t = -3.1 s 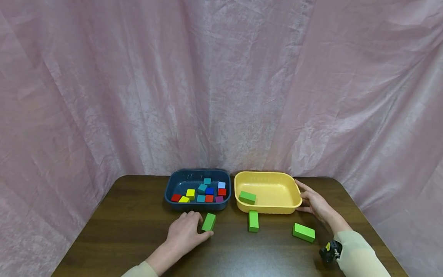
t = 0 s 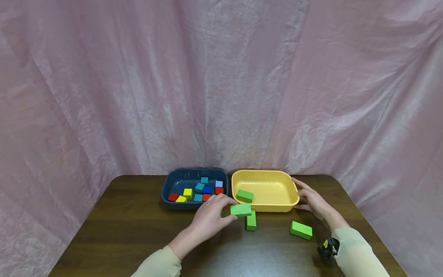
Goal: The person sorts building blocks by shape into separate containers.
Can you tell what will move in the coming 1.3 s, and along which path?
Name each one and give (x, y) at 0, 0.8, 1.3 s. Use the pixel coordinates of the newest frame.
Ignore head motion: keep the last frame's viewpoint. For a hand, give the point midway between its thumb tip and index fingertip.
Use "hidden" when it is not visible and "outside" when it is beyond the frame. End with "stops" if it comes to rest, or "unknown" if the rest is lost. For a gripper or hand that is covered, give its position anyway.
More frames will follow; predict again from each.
green rectangular block: (241, 209) (249, 193) (249, 184)
left hand: (236, 211) (244, 194) (243, 184)

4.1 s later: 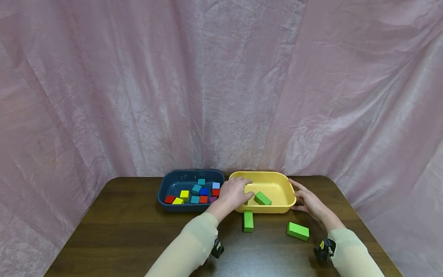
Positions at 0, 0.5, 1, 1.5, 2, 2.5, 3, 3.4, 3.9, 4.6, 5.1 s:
green rectangular block: (298, 231) (298, 231) (298, 231) (298, 231) (298, 231) (299, 231) (299, 231) (299, 232) (298, 233) (294, 233) (282, 215)
left hand: (251, 187) (251, 186) (265, 191) (287, 213) (290, 228) (293, 226) (294, 227) (293, 231) (291, 233) (287, 232) (276, 215)

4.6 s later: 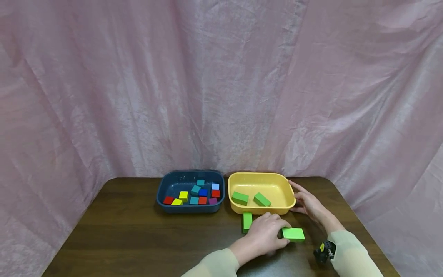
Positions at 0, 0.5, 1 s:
green rectangular block: (293, 235) (282, 216) (263, 204)
left hand: (287, 233) (276, 216) (257, 205)

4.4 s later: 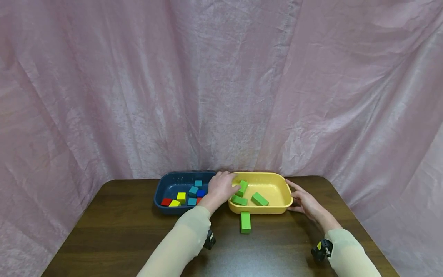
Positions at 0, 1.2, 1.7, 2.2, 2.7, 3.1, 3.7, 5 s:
left hand: (237, 180) (242, 177) (247, 178) (253, 181) (258, 194) (258, 206) (250, 226) (248, 243)

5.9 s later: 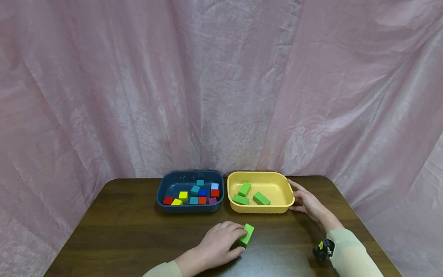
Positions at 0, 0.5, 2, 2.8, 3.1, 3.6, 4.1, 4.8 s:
green rectangular block: (246, 235) (246, 234) (245, 236) (245, 237) (246, 235) (247, 230) (248, 221) (246, 199)
left hand: (245, 240) (243, 238) (238, 236) (238, 237) (240, 236) (241, 231) (243, 223) (240, 200)

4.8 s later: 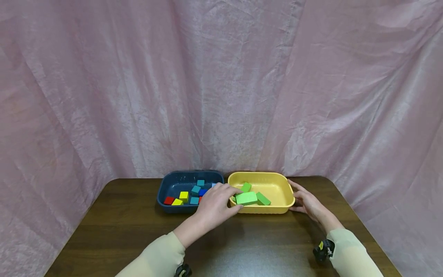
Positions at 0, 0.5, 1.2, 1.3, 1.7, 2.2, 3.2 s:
green rectangular block: (246, 199) (246, 186) (242, 179) (242, 179) (247, 183) (253, 191) (257, 203)
left hand: (240, 200) (240, 187) (237, 180) (237, 180) (241, 184) (247, 190) (248, 183)

